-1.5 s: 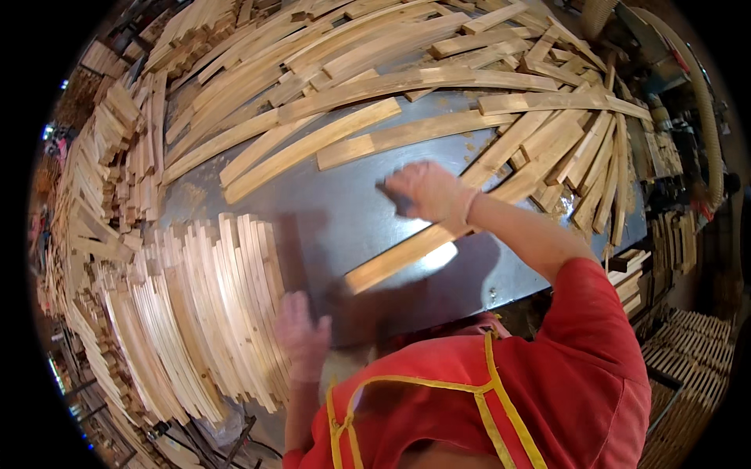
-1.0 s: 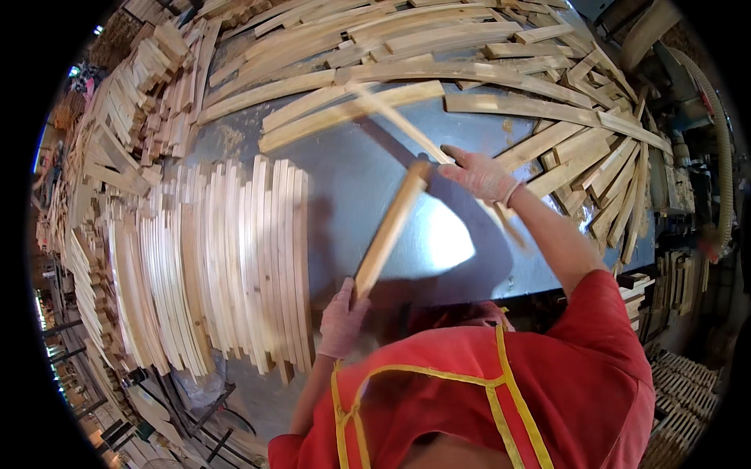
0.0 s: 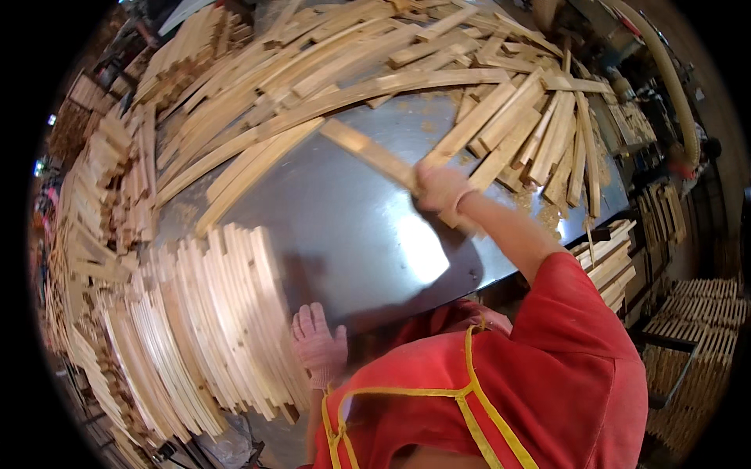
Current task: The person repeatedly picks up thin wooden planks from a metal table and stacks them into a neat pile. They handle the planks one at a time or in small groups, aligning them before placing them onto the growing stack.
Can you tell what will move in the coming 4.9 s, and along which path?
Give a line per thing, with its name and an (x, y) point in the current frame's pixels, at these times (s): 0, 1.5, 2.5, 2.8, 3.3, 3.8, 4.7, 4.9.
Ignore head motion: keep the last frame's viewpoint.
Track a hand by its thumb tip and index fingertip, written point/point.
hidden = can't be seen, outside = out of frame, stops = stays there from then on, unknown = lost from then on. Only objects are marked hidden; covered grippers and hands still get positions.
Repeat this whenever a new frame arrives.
thin wooden plank: (393, 166) (331, 256) (295, 311) (295, 311) hidden hidden hidden hidden
thin wooden plank: hidden (459, 170) (406, 241) (322, 284) (298, 278) (294, 282) hidden hidden
thin wooden plank: hidden hidden (479, 136) (407, 171) (307, 268) (303, 274) hidden hidden
thin wooden plank: (329, 102) (329, 102) (329, 102) (329, 102) (329, 102) (328, 104) (382, 203) (338, 286)
left hand: (339, 330)/(312, 305) (342, 310)/(321, 301) (387, 330)/(361, 308) (360, 357)/(345, 348) (331, 324)/(299, 308) (324, 331)/(299, 312) (317, 340)/(290, 337) (299, 400)/(288, 409)
right hand: (424, 195)/(426, 176) (379, 311)/(368, 295) (481, 143)/(465, 134) (389, 183)/(388, 174) (304, 239)/(312, 232) (348, 104)/(340, 89) (364, 188)/(361, 172) (334, 279)/(339, 268)

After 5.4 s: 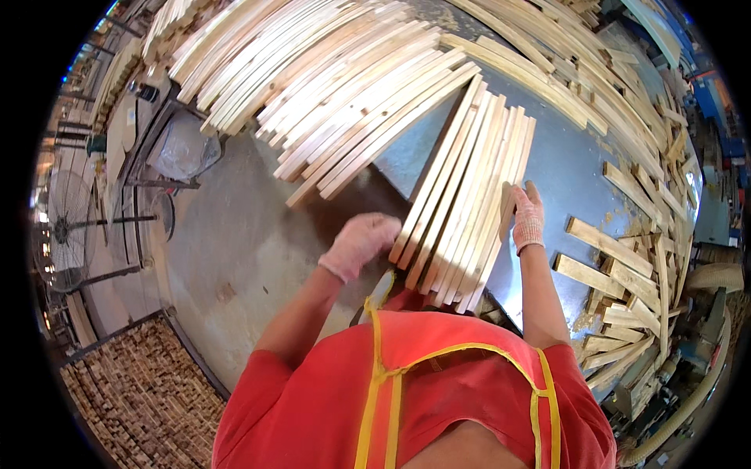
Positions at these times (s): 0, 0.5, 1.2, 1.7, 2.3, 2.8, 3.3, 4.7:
bundle of wooden planks: (466, 193) (507, 173) (453, 176) (437, 172) (435, 172) (433, 172) (402, 164) (411, 116)
left hand: (398, 227)/(397, 231) (498, 170)/(461, 142) (403, 158)/(417, 131) (357, 268)/(355, 250) (368, 246)/(383, 251) (353, 222)/(356, 230) (315, 212)/(322, 206) (378, 146)/(364, 102)
right hand: (510, 183)/(521, 180) (529, 175)/(532, 164) (478, 210)/(494, 187) (462, 205)/(476, 180) (466, 164)/(467, 155) (478, 171)/(487, 159) (473, 148)/(471, 147) (386, 148)/(396, 145)

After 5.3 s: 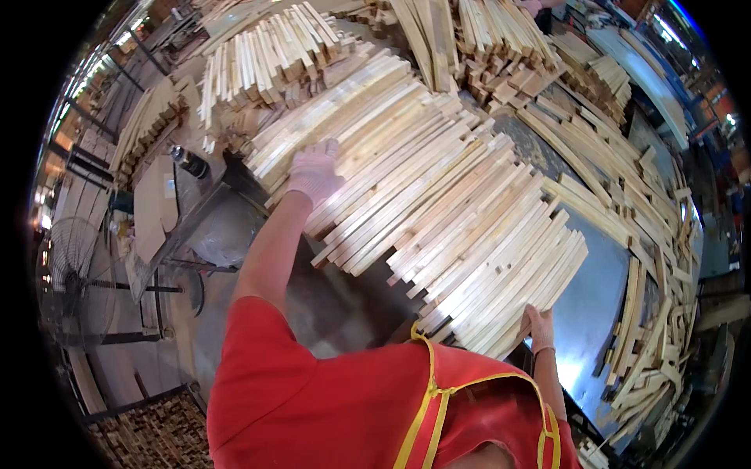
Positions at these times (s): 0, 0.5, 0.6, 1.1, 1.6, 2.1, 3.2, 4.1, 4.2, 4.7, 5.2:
bundle of wooden planks: (505, 270) (505, 270) (498, 264) (525, 284) (534, 275) (581, 197) (528, 42) (511, 36) stops
thin wooden plank: hidden hidden hidden hidden hidden hidden hidden (575, 202) (575, 202) (568, 196) (579, 219)
thin wooden plank: hidden hidden hidden hidden hidden hidden hidden hidden hidden (604, 317) (609, 302)
left hand: (344, 182)/(335, 143) (385, 305)/(379, 292) (386, 288)/(385, 290) (422, 323)/(415, 311) (489, 308)/(478, 267) (518, 241)/(505, 187) (499, 29)/(482, 23) (431, 49)/(413, 48) (428, 48)/(409, 45) (518, 172)/(531, 145) (541, 213)/(558, 198)
right hand: (528, 307)/(540, 298) (521, 309)/(536, 303) (520, 310)/(534, 300) (556, 314)/(558, 307) (556, 311)/(555, 302) (597, 277)/(598, 268) (591, 59)/(588, 63) (583, 163)/(582, 161) (586, 223)/(594, 219) (593, 317)/(614, 309) (599, 326)/(616, 315)

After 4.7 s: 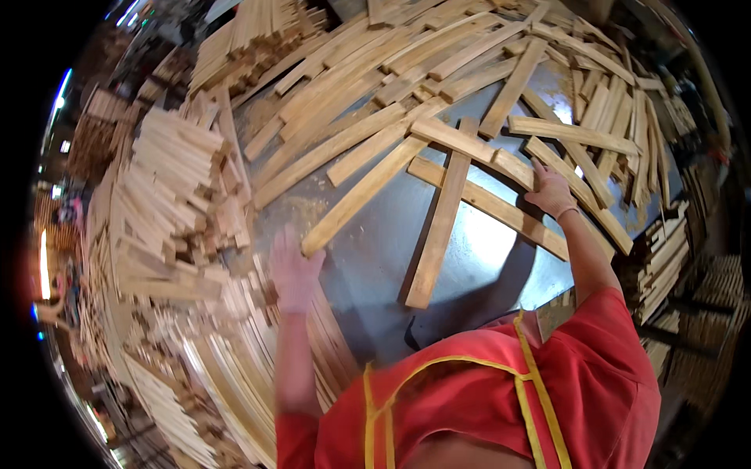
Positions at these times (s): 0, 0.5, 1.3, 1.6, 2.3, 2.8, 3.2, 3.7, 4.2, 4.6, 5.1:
thin wooden plank: (364, 193) (397, 201) (364, 321) (346, 321) hidden hidden hidden hidden hidden hidden hidden
thin wooden plank: (441, 217) (441, 217) (380, 329) (363, 338) hidden hidden hidden hidden hidden hidden hidden
thin wooden plank: (534, 182) (521, 166) (409, 284) (371, 326) hidden hidden hidden hidden hidden hidden hidden
thin wooden plank: (487, 205) (487, 205) (487, 205) (487, 205) (459, 252) (359, 326) hidden hidden hidden hidden hidden
thin wooden plank: (469, 144) (476, 138) (433, 245) (433, 245) (467, 239) (369, 331) hidden hidden hidden hidden hidden
thin wooden plank: hidden hidden (618, 237) (618, 237) (618, 237) (618, 237) (618, 237) (530, 185) (623, 367) (454, 373) hidden
thin wooden plank: (575, 134) (575, 134) (575, 134) (575, 134) (575, 134) (575, 134) (575, 134) (573, 141) (560, 168) (557, 167) (524, 213)
left hand: (316, 255)/(287, 226) (370, 262)/(360, 229) (407, 385)/(396, 364) (405, 364)/(364, 355) (389, 369)/(343, 366) (379, 353)/(350, 346) (382, 347)/(349, 336) (375, 357)/(344, 345) (445, 332)/(418, 315) (393, 347)/(368, 336) (498, 295)/(476, 266)
right hand: (527, 198)/(533, 160) (541, 195)/(541, 162) (394, 270)/(398, 248) (365, 331)/(369, 316) (488, 260)/(476, 222) (392, 344)/(391, 320) (448, 221)/(443, 202) (481, 183)/(471, 162) (484, 274)/(471, 268) (533, 204)/(549, 184) (532, 196)/(528, 195)

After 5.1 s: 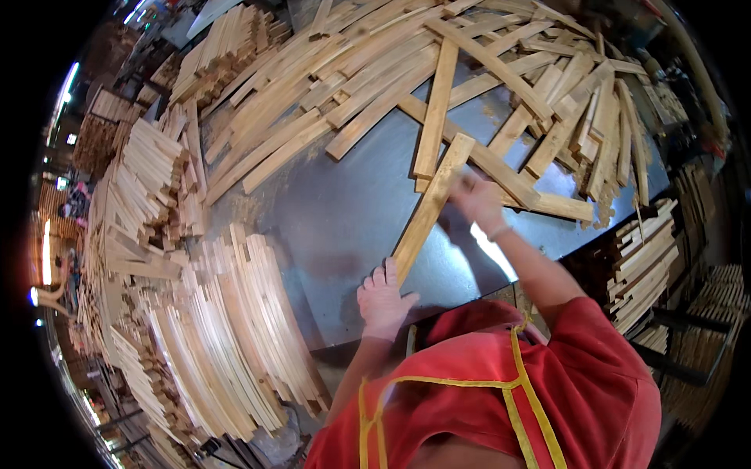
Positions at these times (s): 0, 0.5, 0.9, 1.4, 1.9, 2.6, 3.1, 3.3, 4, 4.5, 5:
thin wooden plank: (431, 209) (316, 300) (289, 308) hidden hidden hidden hidden hidden hidden hidden hidden
thin wooden plank: (510, 198) (423, 109) (402, 125) (309, 337) (240, 363) hidden hidden hidden hidden hidden hidden
thin wooden plank: (469, 149) (469, 149) (469, 149) (469, 149) (391, 199) (340, 215) (341, 232) (358, 280) hidden hidden hidden
thin wooden plank: hidden hidden hidden (495, 206) (495, 206) (499, 207) (466, 232) (381, 270) hidden hidden hidden
thin wooden plank: hidden hidden hidden (489, 179) (489, 179) (476, 167) (450, 188) (381, 277) hidden hidden hidden
thin wooden plank: hidden hidden hidden hidden (492, 142) (492, 142) (492, 142) (492, 142) (492, 142) (451, 224) (408, 236)
thin wooden plank: hidden hidden hidden hidden hidden hidden hidden hidden hidden (512, 121) (487, 200)
thin wooden plank: hidden hidden hidden hidden hidden hidden hidden hidden (554, 133) (554, 133) (525, 171)
left hand: (409, 295)/(386, 263) (338, 362)/(319, 349) (324, 362)/(297, 346) (312, 342)/(303, 331) (259, 356)/(239, 345) (338, 280)/(310, 257) (332, 296)/(326, 277) (379, 350)/(375, 332) (331, 346)/(302, 329) (420, 293)/(397, 259) (398, 307)/(380, 286)
right hand: (442, 191)/(447, 191) (404, 156)/(433, 125) (402, 199)/(397, 190) (381, 251)/(365, 242) (396, 220)/(405, 188) (478, 210)/(481, 173) (442, 190)/(452, 177) (378, 268)/(392, 260) (422, 186)/(423, 154) (468, 185)/(467, 161) (504, 195)/(500, 188)

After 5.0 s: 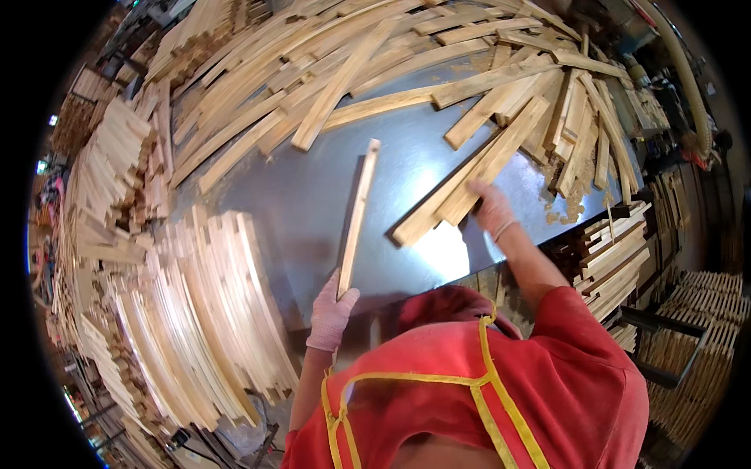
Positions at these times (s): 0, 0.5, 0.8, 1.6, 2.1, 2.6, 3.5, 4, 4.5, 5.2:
thin wooden plank: (358, 217) (276, 280) (277, 260) hidden hidden hidden hidden hidden hidden hidden
thin wooden plank: (452, 188) (306, 228) (312, 222) (273, 260) (273, 260) hidden hidden hidden hidden hidden
thin wooden plank: (493, 161) (311, 267) (315, 253) (290, 299) hidden hidden hidden hidden hidden hidden
thin wooden plank: hidden hidden hidden (388, 242) (336, 276) hidden hidden hidden hidden hidden
thin wooden plank: hidden hidden hidden (430, 163) (404, 227) (403, 228) (334, 231) hidden hidden hidden
thin wooden plank: hidden hidden hidden (449, 187) (417, 253) (417, 259) (345, 237) hidden hidden hidden
thin wooden plank: hidden hidden hidden hidden hidden hidden (502, 94) (508, 89) (469, 170) (311, 278)
thin wooden plank: hidden hidden hidden hidden hidden hidden hidden (481, 117) (463, 146) (380, 213)
left hand: (355, 292)/(338, 270) (328, 297)/(293, 280) (327, 308)/(288, 283) (331, 295)/(295, 278) (348, 343)/(329, 319) (330, 321)/(306, 316) (369, 292)/(339, 286) (332, 302)/(296, 286) (442, 254)/(423, 219) (363, 341)/(344, 330)
right hand: (469, 183)/(466, 176) (333, 349)/(325, 321) (362, 306)/(339, 294) (454, 173)/(418, 152) (429, 224)/(402, 204) (430, 223)/(404, 201) (366, 293)/(366, 285) (480, 137)/(471, 125) (455, 160)/(423, 131) (370, 201)/(376, 206)

